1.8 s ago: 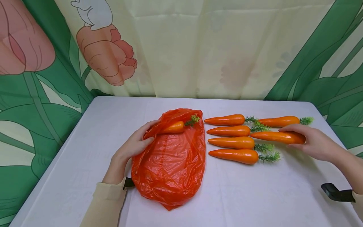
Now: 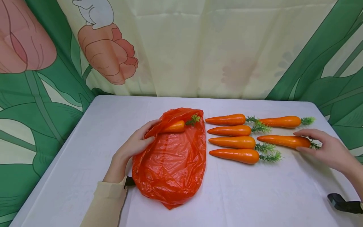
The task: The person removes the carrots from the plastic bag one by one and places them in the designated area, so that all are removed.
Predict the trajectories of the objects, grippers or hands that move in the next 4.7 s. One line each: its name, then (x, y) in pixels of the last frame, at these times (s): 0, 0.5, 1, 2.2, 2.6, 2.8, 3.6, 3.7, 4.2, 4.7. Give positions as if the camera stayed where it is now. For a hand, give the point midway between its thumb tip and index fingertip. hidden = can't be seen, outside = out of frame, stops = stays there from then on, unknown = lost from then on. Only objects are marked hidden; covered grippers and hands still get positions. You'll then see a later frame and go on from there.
right hand: (298, 141) (298, 141) (295, 137) (285, 131) (260, 125) (247, 124) (203, 123) (199, 123) (185, 124) (176, 127)

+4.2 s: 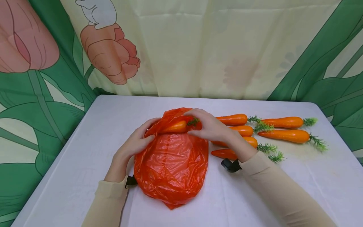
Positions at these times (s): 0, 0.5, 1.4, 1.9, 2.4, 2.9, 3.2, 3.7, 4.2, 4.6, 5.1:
orange carrot with green top: (173, 127) (173, 127) (172, 129) (174, 131) (185, 127) (208, 125) (232, 121) (258, 126) (271, 130) (287, 135) (289, 141)
right hand: (188, 125) (178, 127) (175, 129) (179, 132) (191, 129) (215, 126) (240, 123) (265, 127) (279, 130) (294, 137) (297, 143)

